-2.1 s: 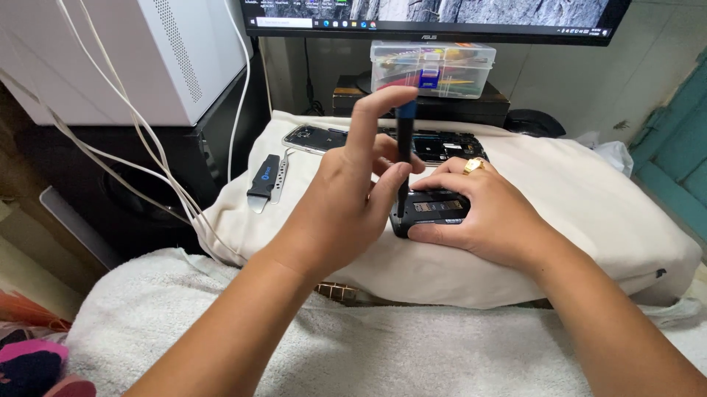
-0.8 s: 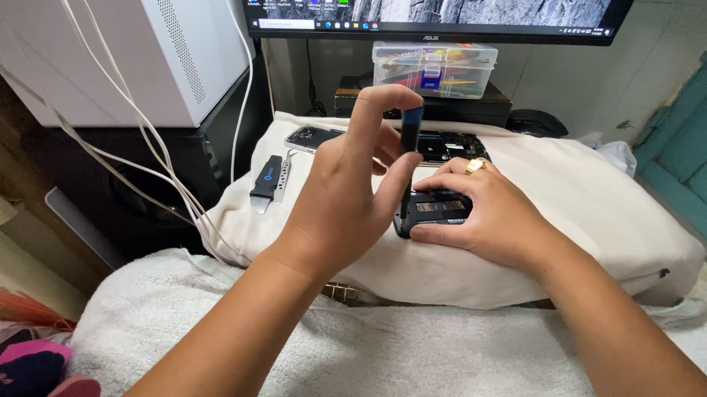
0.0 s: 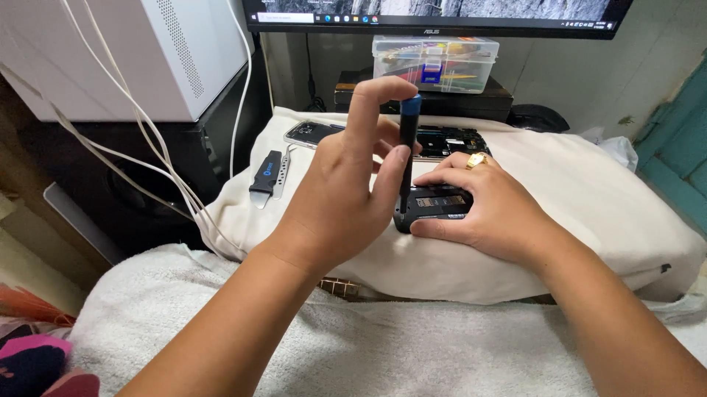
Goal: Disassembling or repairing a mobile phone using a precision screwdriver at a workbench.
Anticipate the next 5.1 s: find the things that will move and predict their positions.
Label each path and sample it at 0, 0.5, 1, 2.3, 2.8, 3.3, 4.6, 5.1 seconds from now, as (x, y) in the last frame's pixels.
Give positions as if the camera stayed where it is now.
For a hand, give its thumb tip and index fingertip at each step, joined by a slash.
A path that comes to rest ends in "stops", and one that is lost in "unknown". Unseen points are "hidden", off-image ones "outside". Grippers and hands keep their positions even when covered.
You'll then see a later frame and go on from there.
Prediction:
black precision screwdriver with blue cap: (408, 151) (405, 154) (405, 153) (346, 106) (312, 98) (319, 118) (292, 183) (292, 183)
left hand: (398, 149)/(409, 95) (410, 154)/(409, 102) (413, 165)/(408, 107) (358, 106)/(345, 105) (322, 97)/(308, 103) (319, 115)/(323, 125) (429, 235)/(426, 182) (423, 226)/(413, 175)
right hand: (412, 230)/(411, 186) (411, 229)/(410, 187) (413, 230)/(410, 188) (413, 229)/(412, 189) (415, 230)/(412, 188) (428, 233)/(414, 182) (447, 227)/(437, 177) (445, 222)/(439, 177)

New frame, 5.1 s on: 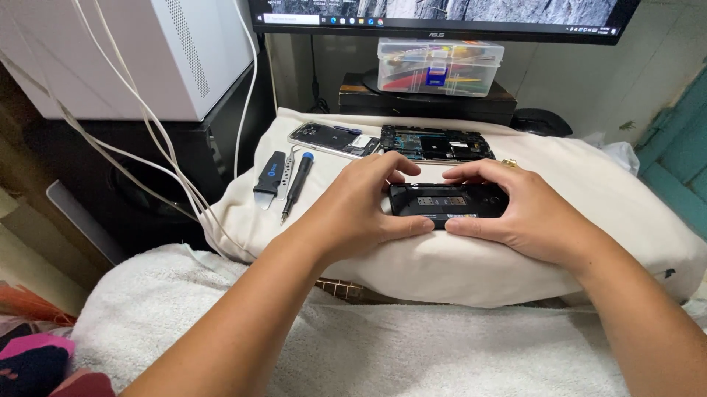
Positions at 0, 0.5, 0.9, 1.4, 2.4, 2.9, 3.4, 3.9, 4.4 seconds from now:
black precision screwdriver with blue cap: (297, 185) (297, 185) (297, 185) (297, 185) (301, 173) (348, 123) (398, 150) (436, 150) (433, 152)
left hand: (428, 229)/(418, 178) (423, 228)/(416, 177) (411, 230)/(418, 169) (409, 226)/(414, 171) (308, 168)/(288, 155) (353, 125)/(342, 115) (401, 150)/(384, 92) (423, 157)/(447, 95) (441, 155)/(432, 102)

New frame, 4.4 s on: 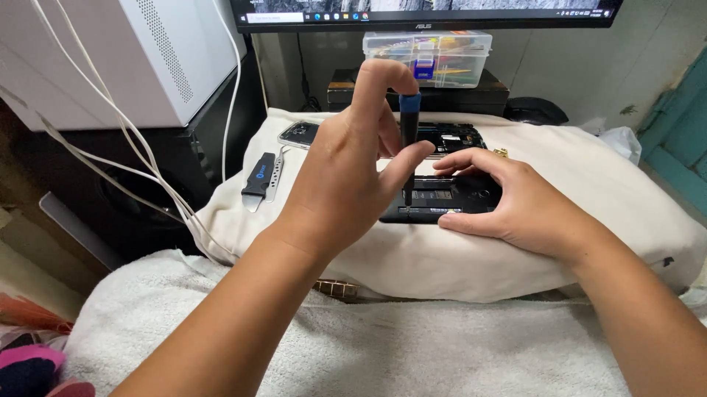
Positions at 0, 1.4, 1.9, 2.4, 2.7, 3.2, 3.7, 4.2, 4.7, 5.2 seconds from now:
black precision screwdriver with blue cap: (409, 148) (400, 144) (384, 132) (378, 136) (383, 142) (337, 108) (330, 107) (273, 118) (283, 153) (290, 181)
left hand: (424, 150)/(410, 96) (401, 144)/(394, 97) (396, 147)/(369, 83) (385, 145)/(366, 75) (392, 154)/(378, 84) (346, 109)/(314, 62) (334, 99)/(324, 99) (278, 103)/(265, 118) (320, 161)/(307, 149) (420, 224)/(412, 164)
right hand: (441, 222)/(432, 171) (443, 220)/(433, 177) (444, 221)/(439, 179) (442, 217)/(440, 177) (443, 217)/(441, 179) (442, 216)/(439, 177) (439, 218)/(438, 177) (440, 220)/(436, 176) (442, 218)/(437, 174) (450, 202)/(451, 147)

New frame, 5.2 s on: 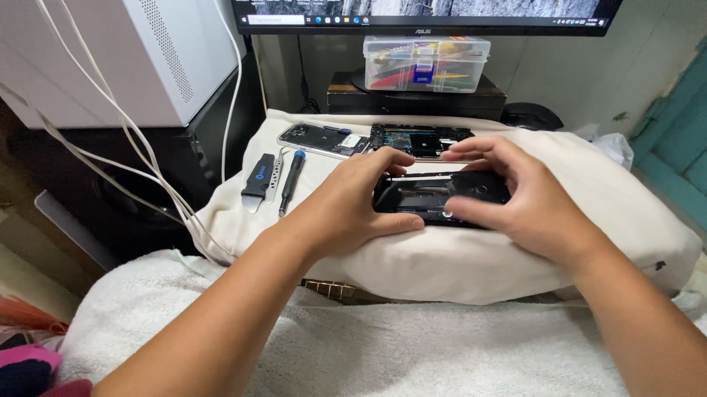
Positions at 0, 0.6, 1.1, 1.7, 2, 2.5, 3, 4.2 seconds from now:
black phone back cover: (442, 193) (439, 162) (438, 202) (431, 200) (447, 204) (510, 182) (536, 155) (552, 161)
black phone body: (442, 207) (443, 207) (443, 207) (434, 205) (451, 208) (512, 186) (537, 158) (551, 166)
opened phone with blue circuit board: (424, 141) (424, 141) (424, 141) (424, 141) (424, 141) (424, 141) (424, 141) (432, 181)
left hand: (419, 226)/(411, 166) (408, 178)/(398, 159) (409, 214)/(407, 178) (411, 216)/(407, 171) (410, 191)/(401, 167) (407, 187)/(397, 168) (405, 183)/(395, 172) (380, 158)/(380, 165)
right hand: (448, 205)/(450, 150) (530, 126)/(483, 127) (462, 172)/(456, 144) (435, 225)/(426, 172) (450, 233)/(441, 166) (510, 205)/(522, 154) (499, 162)/(521, 113) (436, 202)/(444, 202)

